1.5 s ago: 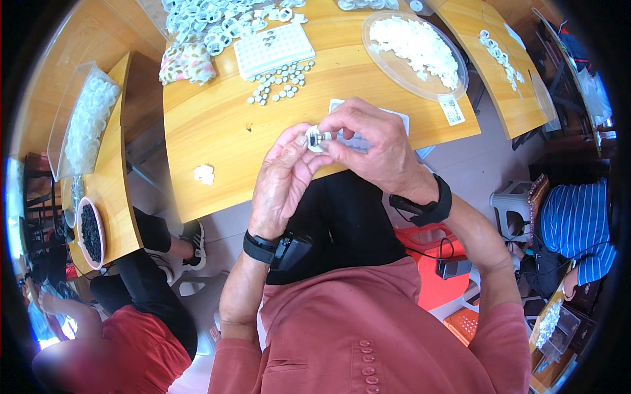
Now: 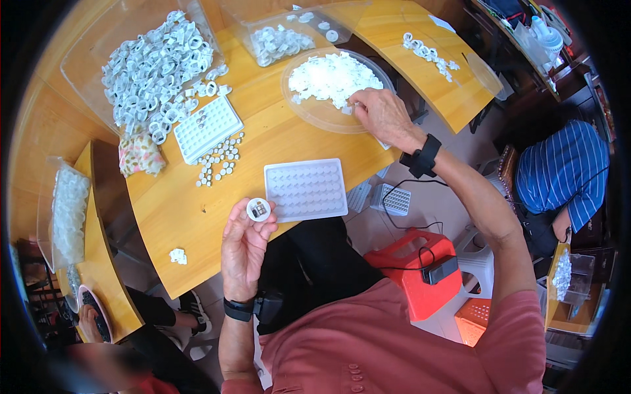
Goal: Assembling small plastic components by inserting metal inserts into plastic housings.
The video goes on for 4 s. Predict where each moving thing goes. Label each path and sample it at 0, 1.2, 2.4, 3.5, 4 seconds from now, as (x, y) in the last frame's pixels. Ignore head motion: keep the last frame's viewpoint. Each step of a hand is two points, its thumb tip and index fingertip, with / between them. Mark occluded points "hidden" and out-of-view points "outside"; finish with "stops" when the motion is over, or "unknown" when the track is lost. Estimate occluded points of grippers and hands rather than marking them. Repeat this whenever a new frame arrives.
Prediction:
small white plastic cover: hidden hidden hidden (268, 186) (261, 197)
right hand: (362, 106)/(357, 102) (339, 91)/(340, 90) (267, 197)/(259, 194) (275, 178)/(267, 177) (270, 188)/(267, 185)

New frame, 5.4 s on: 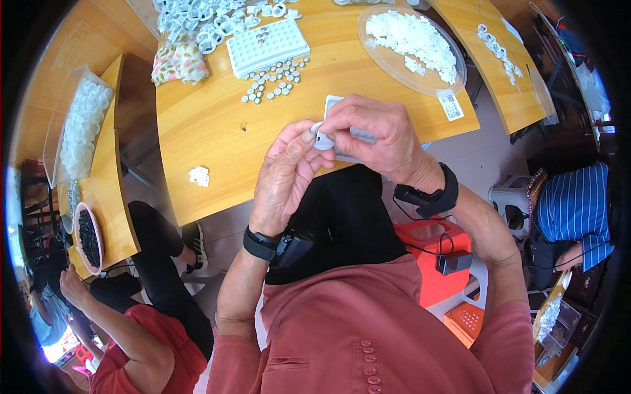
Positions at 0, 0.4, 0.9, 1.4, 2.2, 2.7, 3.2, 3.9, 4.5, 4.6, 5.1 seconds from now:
round white plastic housing: (322, 137) (323, 138) (326, 142) (327, 143) outside hidden hidden hidden hidden hidden hidden
small white plastic cover: (325, 138) (326, 138) (329, 141) (330, 143) outside hidden hidden hidden hidden hidden hidden
round white plastic housing: (293, 14) (293, 14) (293, 14) (293, 14) (293, 14) (293, 14) (294, 17) (318, 92) (331, 121) (340, 123) (312, 141)
empty dimpled plastic tray: (361, 132) (361, 132) (361, 132) (361, 132) (361, 132) (361, 132) (361, 132) (361, 132) (361, 132) (361, 132) (373, 136)
left hand: (303, 134)/(318, 124) (315, 137)/(326, 123) (329, 148)/(322, 119) (326, 150)/(318, 118) (318, 148)/(313, 117) (313, 144)/(318, 127) (316, 150)/(325, 135) (303, 110)/(306, 95) (326, 125)/(333, 118) (321, 122)/(336, 117) (291, 138)/(302, 131)
right hand: (338, 136)/(329, 129) (335, 134)/(334, 126) (333, 140)/(329, 131) (335, 130)/(331, 130) outside (332, 1)/outside (299, 15)/(303, 14) (335, 87)/(320, 87) (339, 115)/(334, 112) (345, 116)/(340, 118) (381, 166)/(374, 112)

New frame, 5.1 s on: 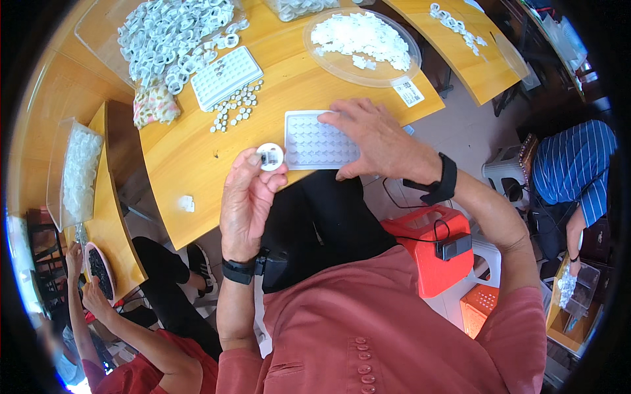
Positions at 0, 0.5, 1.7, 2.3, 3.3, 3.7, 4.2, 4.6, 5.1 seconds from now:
empty dimpled plastic tray: (324, 140) (330, 163) hidden hidden hidden hidden hidden hidden hidden
small round metal insert: hidden hidden hidden hidden hidden (221, 68) (227, 57) (279, 112) (288, 133)
right hand: (347, 166)/(328, 117) (358, 182)/(333, 141) (381, 191)/(385, 185) (275, 94)/(270, 91) (229, 65)/(222, 68) (227, 64)/(221, 63) (228, 54)/(225, 53) (289, 108)/(280, 109) (299, 134)/(291, 126)

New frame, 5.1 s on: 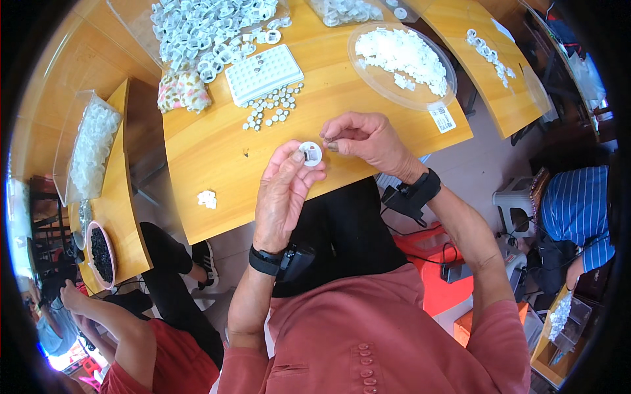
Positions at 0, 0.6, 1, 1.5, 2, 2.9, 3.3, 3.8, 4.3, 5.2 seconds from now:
small round metal insert: (324, 142) (324, 133) (320, 141) (315, 142) (311, 150) (313, 148) (311, 147) (318, 154) (318, 153) hidden
left hand: (294, 154)/(303, 144) (292, 155)/(300, 144) (291, 154)/(299, 143) (288, 155)/(296, 141) (296, 155)/(303, 142) (294, 154)/(303, 142) (295, 151)/(303, 142) (302, 158)/(312, 147) (305, 158)/(315, 147) unknown
right hand: (335, 144)/(329, 135) (333, 135)/(322, 129) (327, 145)/(319, 137) (322, 147)/(320, 140) (322, 155)/(325, 148) (320, 145)/(321, 145) (316, 141)/(321, 139) (272, 57)/(270, 61) (264, 62)/(267, 60) (262, 63)/(265, 60)

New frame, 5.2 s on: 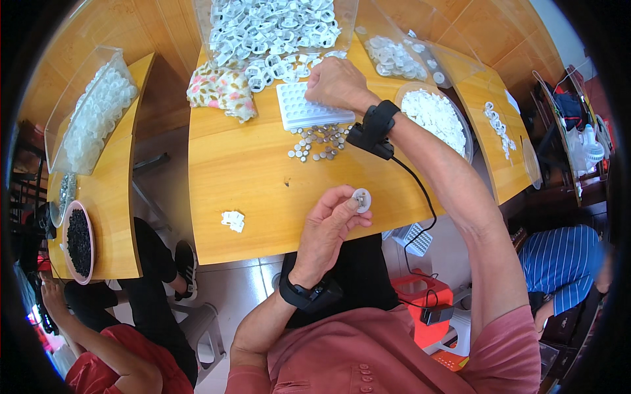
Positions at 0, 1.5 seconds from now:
right hand: (314, 91)/(316, 88) (375, 161)/(373, 157)

